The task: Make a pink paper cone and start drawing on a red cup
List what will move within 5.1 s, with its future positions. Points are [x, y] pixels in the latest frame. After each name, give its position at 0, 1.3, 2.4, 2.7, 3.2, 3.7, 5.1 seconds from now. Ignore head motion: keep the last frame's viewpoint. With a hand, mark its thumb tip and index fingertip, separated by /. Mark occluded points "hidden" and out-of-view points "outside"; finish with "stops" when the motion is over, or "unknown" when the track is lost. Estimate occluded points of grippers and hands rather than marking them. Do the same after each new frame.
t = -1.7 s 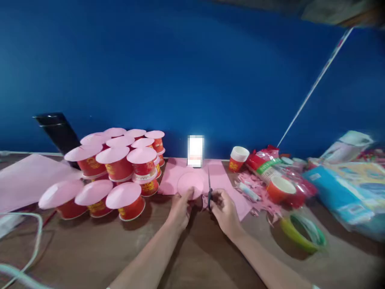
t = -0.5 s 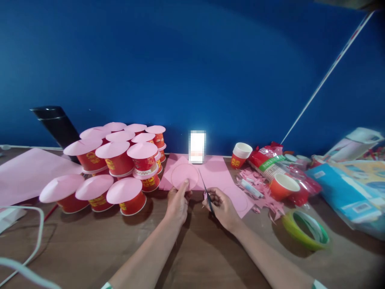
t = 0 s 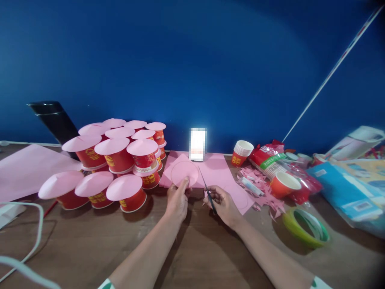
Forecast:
pink paper circle: [185, 174] [182, 174] [184, 173] [186, 174] [189, 175] [191, 175] [194, 178]
left hand: [190, 176]/[185, 179] [187, 175]/[183, 177] [189, 176]/[184, 180] [192, 177]/[187, 179] [194, 178]/[191, 181] [195, 179]/[193, 182] [198, 181]/[196, 184]

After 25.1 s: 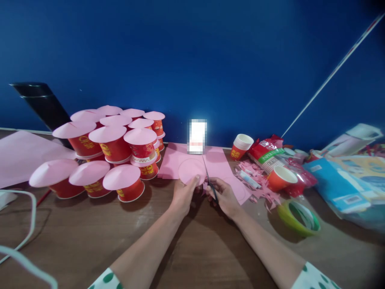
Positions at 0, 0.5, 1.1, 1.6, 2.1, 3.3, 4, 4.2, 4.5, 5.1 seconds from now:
pink paper circle: [192, 171] [192, 171] [192, 171] [192, 171] [192, 171] [191, 171] [188, 170] [187, 169] [185, 169] [184, 168]
left hand: [201, 176]/[199, 183] [200, 175]/[199, 183] [199, 174]/[198, 183] [200, 176]/[198, 184] [200, 176]/[198, 184] [198, 175]/[197, 181] [196, 173]/[194, 178] [195, 172]/[193, 177] [194, 170]/[192, 175] [193, 170]/[190, 173]
right hand: [205, 187]/[204, 182] [205, 187]/[204, 182] [205, 187]/[204, 182] [205, 187]/[205, 183] [205, 186]/[204, 182] [205, 187]/[203, 182] [203, 191]/[203, 185] [203, 191]/[203, 185] stops

